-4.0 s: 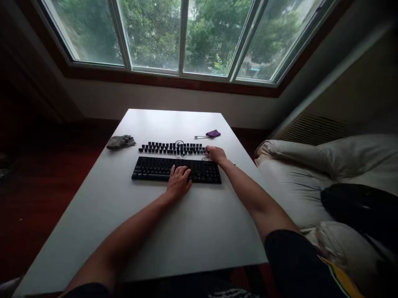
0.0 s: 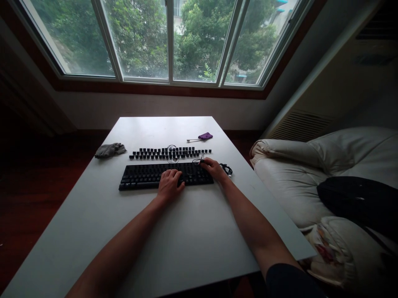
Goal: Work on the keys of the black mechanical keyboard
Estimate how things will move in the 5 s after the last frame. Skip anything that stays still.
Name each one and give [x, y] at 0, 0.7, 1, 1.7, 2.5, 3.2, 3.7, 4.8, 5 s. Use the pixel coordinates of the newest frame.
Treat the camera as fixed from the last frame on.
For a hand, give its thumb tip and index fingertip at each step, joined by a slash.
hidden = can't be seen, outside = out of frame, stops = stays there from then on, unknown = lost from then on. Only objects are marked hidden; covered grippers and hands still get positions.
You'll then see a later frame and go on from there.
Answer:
metal keycap puller: [203, 159] [207, 158] [208, 158] [207, 158] [210, 157] [208, 158] [198, 162] [193, 166] [193, 167]
left hand: [184, 182]/[184, 174] [183, 182]/[183, 174] [184, 182]/[184, 174] [184, 182]/[185, 174] [186, 178]/[186, 170] [185, 176]/[185, 172] [186, 174]/[186, 168] [185, 178]/[188, 169] [186, 178]/[188, 170]
right hand: [202, 164]/[200, 165] [202, 163]/[203, 164] [204, 161]/[203, 164] [203, 162]/[203, 164] [205, 160]/[206, 160] [204, 160]/[205, 161] [194, 165]/[194, 165] [191, 168]/[191, 168] [191, 170]/[190, 169]

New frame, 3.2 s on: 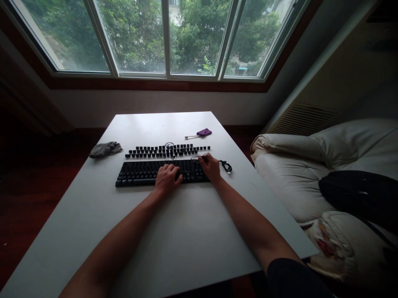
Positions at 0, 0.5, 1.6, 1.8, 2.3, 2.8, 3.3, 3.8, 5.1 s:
metal keycap puller: [205, 156] [194, 161] [189, 165] [189, 166] [188, 167] [188, 166] [188, 166] [186, 166] [186, 164]
left hand: [181, 175]/[181, 170] [182, 173]/[182, 167] [181, 177]/[183, 167] [182, 177]/[184, 169] [182, 174]/[185, 168] [183, 173]/[184, 170] [184, 171]/[185, 170] [180, 167]/[182, 170] [180, 170]/[181, 162]
right hand: [200, 158]/[202, 159] [190, 163]/[190, 164] [187, 167]/[187, 166] [186, 169]/[185, 167] [188, 166]/[187, 166] [190, 165]/[189, 165] stops

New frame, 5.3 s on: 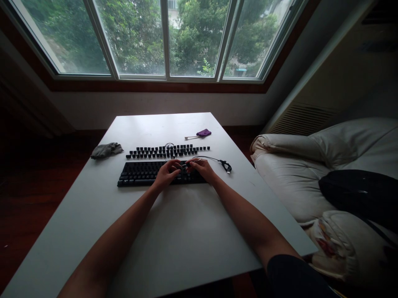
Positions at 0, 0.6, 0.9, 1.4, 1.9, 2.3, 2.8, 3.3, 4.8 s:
metal keycap puller: [185, 165] [186, 165] [186, 165] [191, 164] [192, 164] [191, 164] [192, 162] [200, 156] [193, 161]
black keycap: [181, 166] [182, 167] [180, 168] [180, 209] [180, 209] [180, 194] [181, 178] [182, 163] [185, 163]
left hand: [181, 170]/[181, 162] [180, 172]/[182, 167] [179, 171]/[181, 167] [181, 175]/[184, 173] [189, 201]/[194, 197] [184, 226]/[186, 218] [184, 184]/[182, 181] [182, 165]/[183, 161] [182, 167]/[184, 162]

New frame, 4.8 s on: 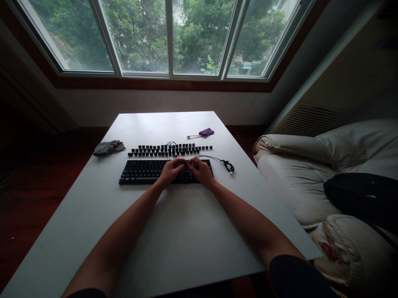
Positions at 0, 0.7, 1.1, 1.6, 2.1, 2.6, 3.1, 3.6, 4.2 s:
metal keycap puller: [195, 161] [194, 161] [193, 156] [205, 146] stops
black keycap: [187, 162] [185, 163] [188, 161] [203, 149] hidden hidden hidden hidden hidden
left hand: [184, 166]/[186, 162] [184, 166]/[186, 162] [182, 165]/[184, 164] [191, 178]/[188, 171] [193, 181]/[188, 171] stops
right hand: [189, 166]/[189, 164] [188, 167]/[187, 163] [190, 163]/[190, 159] [203, 152]/[204, 150] stops

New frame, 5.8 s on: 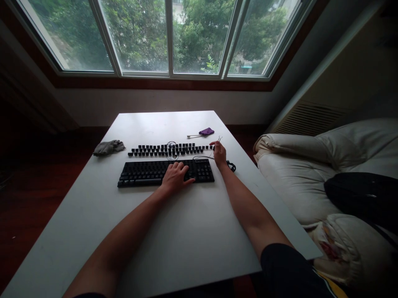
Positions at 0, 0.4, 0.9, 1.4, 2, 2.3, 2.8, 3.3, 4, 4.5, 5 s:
metal keycap puller: [219, 141] [207, 150] [201, 152] [199, 154] [199, 157] [199, 155] [204, 155] [206, 155] [210, 153] stops
right hand: [214, 142]/[208, 145] [210, 143]/[205, 152] [202, 147]/[200, 156] [200, 150]/[199, 158] [201, 162]/[202, 164] [200, 156]/[201, 159] [201, 158]/[201, 160] [202, 158]/[202, 157] [206, 156]/[205, 156] [205, 156]/[204, 157] [205, 157]/[204, 160]

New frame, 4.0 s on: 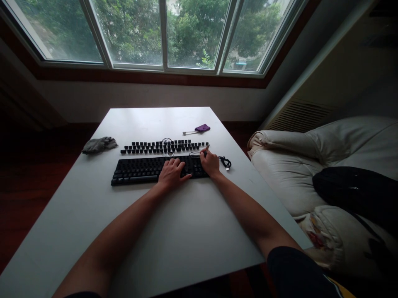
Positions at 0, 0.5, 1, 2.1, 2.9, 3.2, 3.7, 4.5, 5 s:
metal keycap puller: [206, 150] [207, 151] [208, 151] [214, 146] [202, 163] [200, 168] [198, 167] [201, 166] [202, 162]
left hand: [191, 175]/[185, 166] [190, 174]/[185, 166] [190, 175]/[185, 165] [191, 175]/[185, 166] [185, 163]/[183, 164] stops
right hand: [202, 152]/[201, 153] [202, 152]/[200, 153] [201, 154]/[200, 156] [205, 149]/[202, 152] [189, 162]/[189, 162] [188, 165]/[186, 164] [187, 164]/[184, 161] [189, 162]/[185, 159] [191, 160]/[187, 159]

